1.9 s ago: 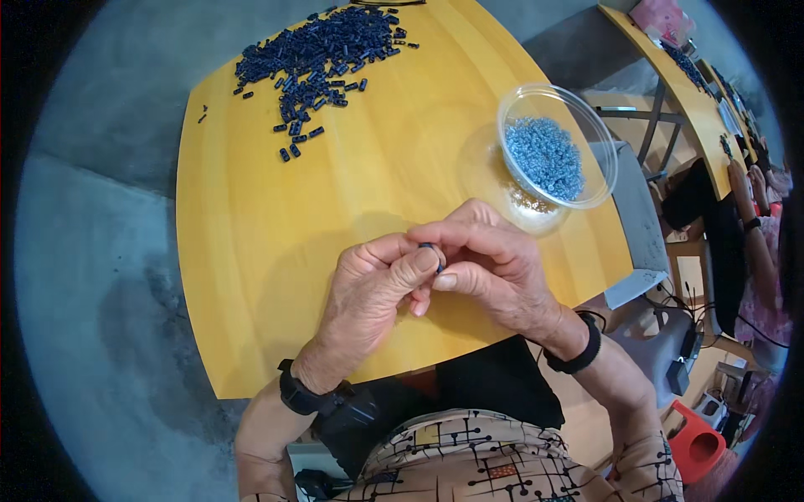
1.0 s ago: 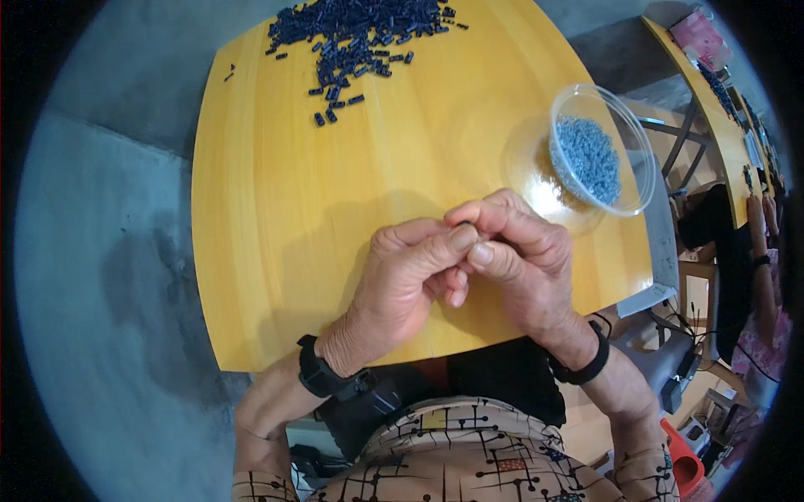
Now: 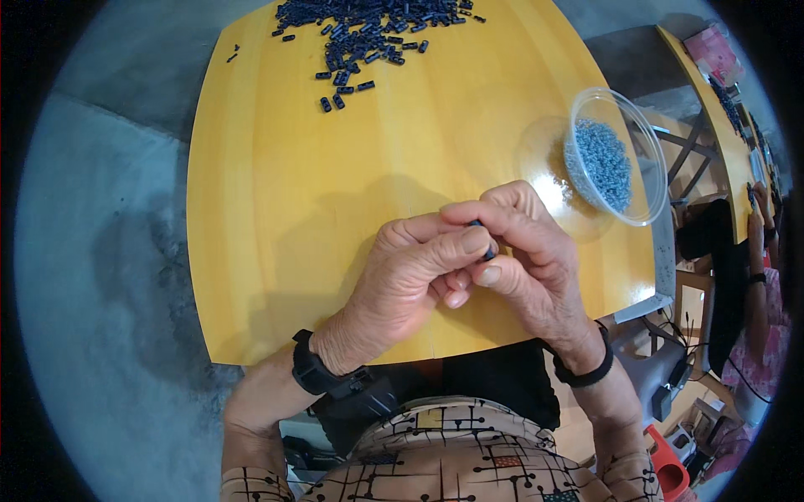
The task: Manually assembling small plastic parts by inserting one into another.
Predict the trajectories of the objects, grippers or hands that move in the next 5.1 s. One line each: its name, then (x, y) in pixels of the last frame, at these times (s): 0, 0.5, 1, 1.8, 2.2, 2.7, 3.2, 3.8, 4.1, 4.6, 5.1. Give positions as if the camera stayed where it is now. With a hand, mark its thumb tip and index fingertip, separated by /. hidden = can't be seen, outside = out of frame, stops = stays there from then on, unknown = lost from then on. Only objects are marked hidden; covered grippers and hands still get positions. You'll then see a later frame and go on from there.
dark blue plastic cord lock: (484, 240) (478, 227) (490, 234) (488, 261) (492, 259) (490, 267) (478, 254) (452, 232) (451, 247) (471, 263) (485, 252)
left hand: (465, 229)/(483, 243) (459, 225)/(480, 236) (463, 218)/(491, 242) (471, 236)/(482, 235) (478, 247)/(492, 246) (480, 258)/(489, 261) (455, 241)/(472, 248) (421, 223)/(435, 248) (423, 228)/(443, 234) (449, 242)/(469, 248) (456, 240)/(475, 245)
right hand: (465, 274)/(460, 215) (465, 253)/(461, 215) (474, 267)/(473, 215) (458, 322)/(442, 224) (462, 308)/(447, 232) (466, 301)/(447, 246) (453, 259)/(436, 245) (433, 248)/(420, 234) (429, 274)/(424, 238) (435, 298)/(462, 235) (452, 285)/(463, 232)

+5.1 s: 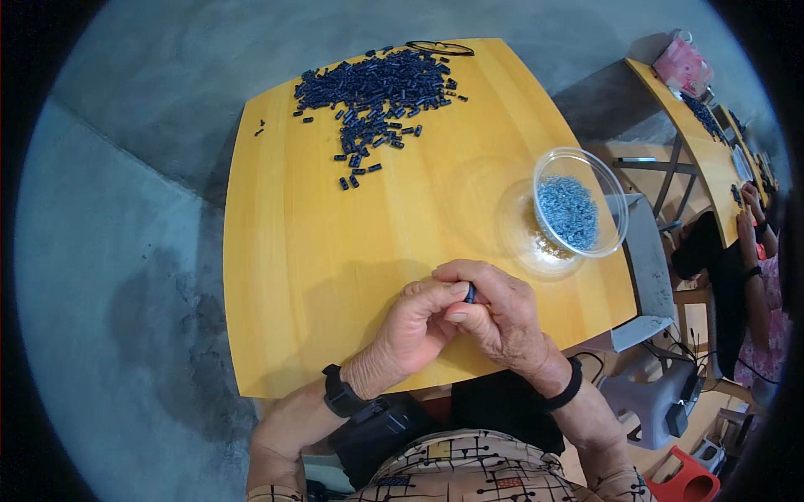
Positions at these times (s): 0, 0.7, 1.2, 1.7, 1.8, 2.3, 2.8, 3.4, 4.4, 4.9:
dark blue plastic cord lock: (470, 292) (490, 297) hidden hidden hidden hidden hidden hidden hidden hidden
left hand: (448, 285)/(463, 289) (469, 294)/(484, 296) (380, 234)/(384, 221) (358, 179)/(350, 148) (369, 181)/(360, 153) (364, 157)/(368, 147) (381, 157)/(378, 150) (379, 151)/(370, 146) (421, 258)/(424, 236) (426, 254)/(425, 245)
right hand: (444, 317)/(452, 278) (471, 315)/(467, 282) (665, 275)/(664, 260) (661, 286)/(665, 270) (647, 296)/(648, 282) (553, 303)/(551, 292) (552, 302)/(552, 291) (551, 299)/(550, 291) (550, 295)/(548, 287) (471, 269)/(459, 242)

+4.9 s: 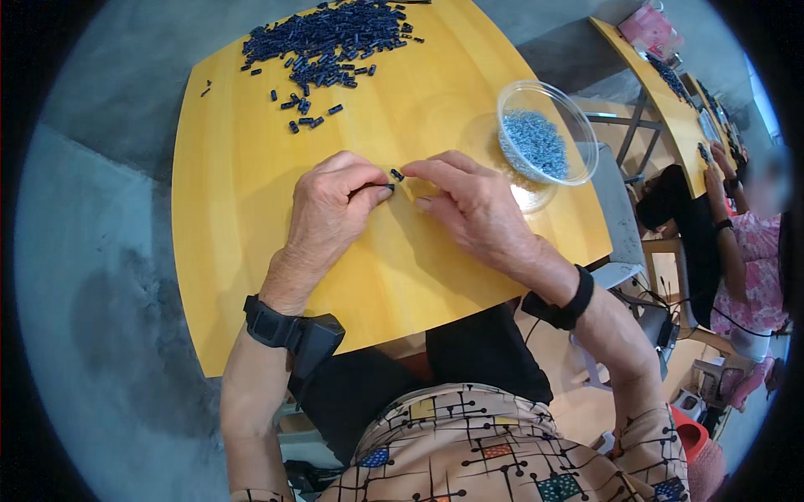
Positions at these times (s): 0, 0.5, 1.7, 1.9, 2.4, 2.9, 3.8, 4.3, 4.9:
dark blue plastic barrel housing: (388, 187) (386, 174) (437, 194) (453, 211) (453, 213) (453, 214) (431, 196) (425, 182) (440, 202)
small metal spring: hidden hidden (525, 188) (501, 211) (478, 216) (476, 213) (472, 222) (462, 226) (461, 220)
left hand: (385, 193)/(383, 184) (381, 180)/(386, 167) (432, 199)/(436, 184) (446, 215)/(451, 198) unknown
right hand: (434, 204)/(419, 175) (560, 163)/(555, 144) (543, 184)/(524, 179) (518, 212)/(501, 203) (492, 215)/(480, 209) (494, 211)/(482, 206) (482, 223)/(468, 210) (473, 227)/(458, 209) (472, 221)/(458, 195)

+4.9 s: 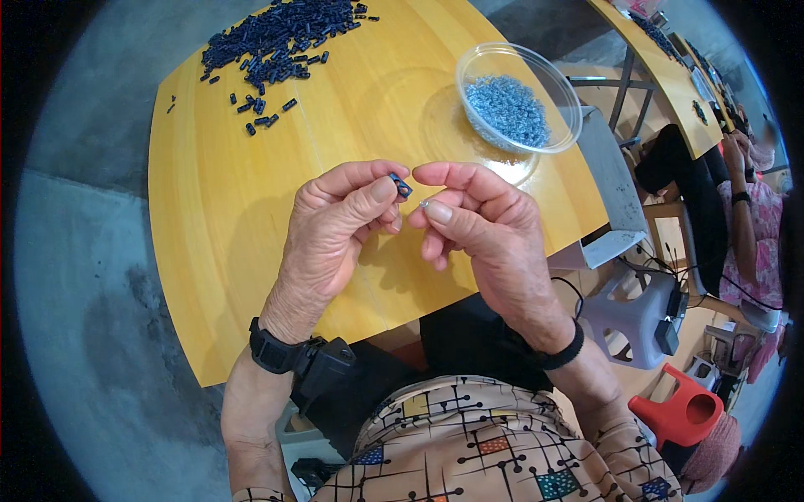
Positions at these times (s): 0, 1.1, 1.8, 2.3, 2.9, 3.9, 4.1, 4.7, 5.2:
dark blue plastic barrel housing: (400, 187) (417, 202) (421, 206) (427, 213) (430, 226) (415, 205) (412, 204) (309, 147) (333, 143)
small dark blue plastic plunger: (366, 167) (366, 167) (366, 167) (366, 167) (366, 167) (366, 167) (366, 167) (366, 167) (400, 177)
small metal spring: (425, 205) (425, 209) (429, 215) (435, 219) (437, 232) (423, 209) (419, 207) hidden hidden
left hand: (378, 185)/(393, 168) (409, 205)/(415, 190) (410, 209)/(418, 193) (421, 218)/(429, 202) (424, 229)/(434, 215) (413, 214)/(423, 199) (405, 210)/(418, 194) (292, 157)/(307, 140) (316, 148)/(329, 136)
right hand: (436, 204)/(420, 177) (441, 212)/(429, 178) (444, 217)/(428, 177) (441, 222)/(428, 180) (430, 236)/(424, 189) (427, 214)/(415, 177) (424, 208)/(412, 173) (444, 210)/(438, 171) (395, 192)/(389, 177)

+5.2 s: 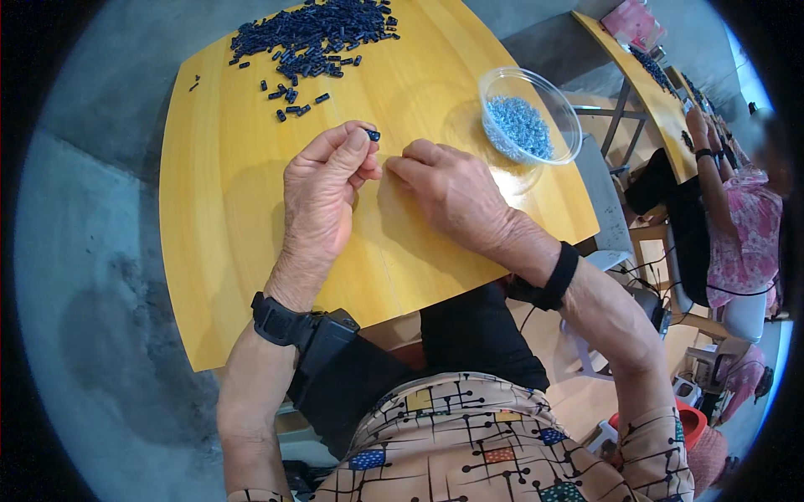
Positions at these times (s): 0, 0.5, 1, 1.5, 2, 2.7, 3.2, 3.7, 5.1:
dark blue plastic barrel housing: (371, 134) (411, 159) (431, 188) (434, 191) (437, 195) (434, 194) (441, 199) (446, 212) (439, 193)
small dark blue plastic plunger: (432, 173) (460, 187) (461, 202) (457, 204) (458, 207) (455, 202) (454, 211) (457, 224) (450, 206)
left hand: (357, 135)/(366, 128) (396, 157)/(406, 148) (418, 185)/(429, 173) (422, 190)/(431, 177) (427, 193)/(435, 180) (428, 191)/(433, 181) (427, 199)/(438, 182) (424, 208)/(443, 185) (415, 191)/(438, 186)
right hand: (415, 188)/(411, 175) (466, 191)/(463, 166) (469, 206)/(461, 179) (465, 209)/(459, 179) (458, 217)/(464, 184) (450, 212)/(465, 171) (451, 225)/(454, 166) (450, 244)/(438, 185) (440, 221)/(439, 168)

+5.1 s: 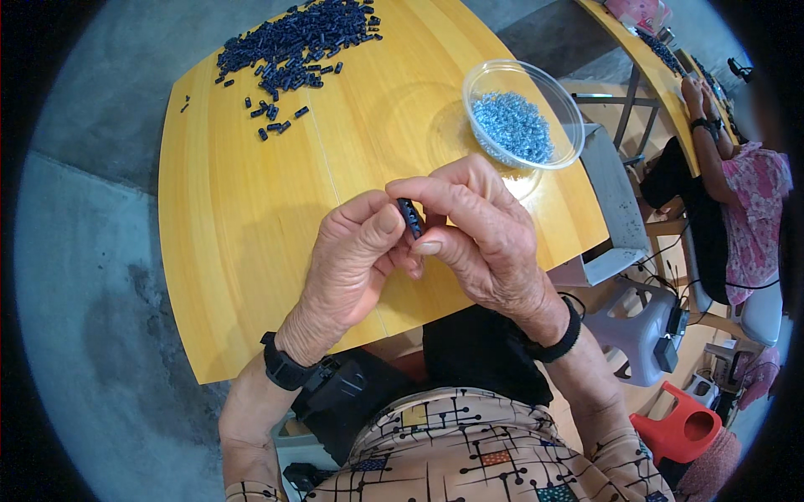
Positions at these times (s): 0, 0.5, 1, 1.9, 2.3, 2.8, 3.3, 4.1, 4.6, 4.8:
dark blue plastic barrel housing: (410, 215) (399, 219) (402, 230) (403, 236) (400, 232) (394, 235) (395, 243) (386, 237) (423, 244) (540, 248)
small dark blue plastic plunger: (417, 232) (406, 237) (408, 247) (410, 248) (408, 251) (400, 255) (402, 261) (391, 251) (429, 255) hidden
left hand: (383, 214)/(413, 205) (379, 215)/(409, 225) (384, 230)/(415, 215) (384, 240)/(414, 216) (385, 243)/(411, 216) (374, 236)/(404, 225) (378, 256)/(384, 231) (366, 240)/(388, 238) (409, 245)/(425, 243) (480, 250)/(497, 248)
right hand: (409, 248)/(405, 189) (400, 263)/(390, 189) (392, 279)/(388, 201) (387, 282)/(387, 214) (392, 277)/(387, 209) (382, 305)/(367, 222) (372, 299)/(376, 235) (366, 277)/(373, 241) (413, 278)/(409, 246) (512, 273)/(504, 235)

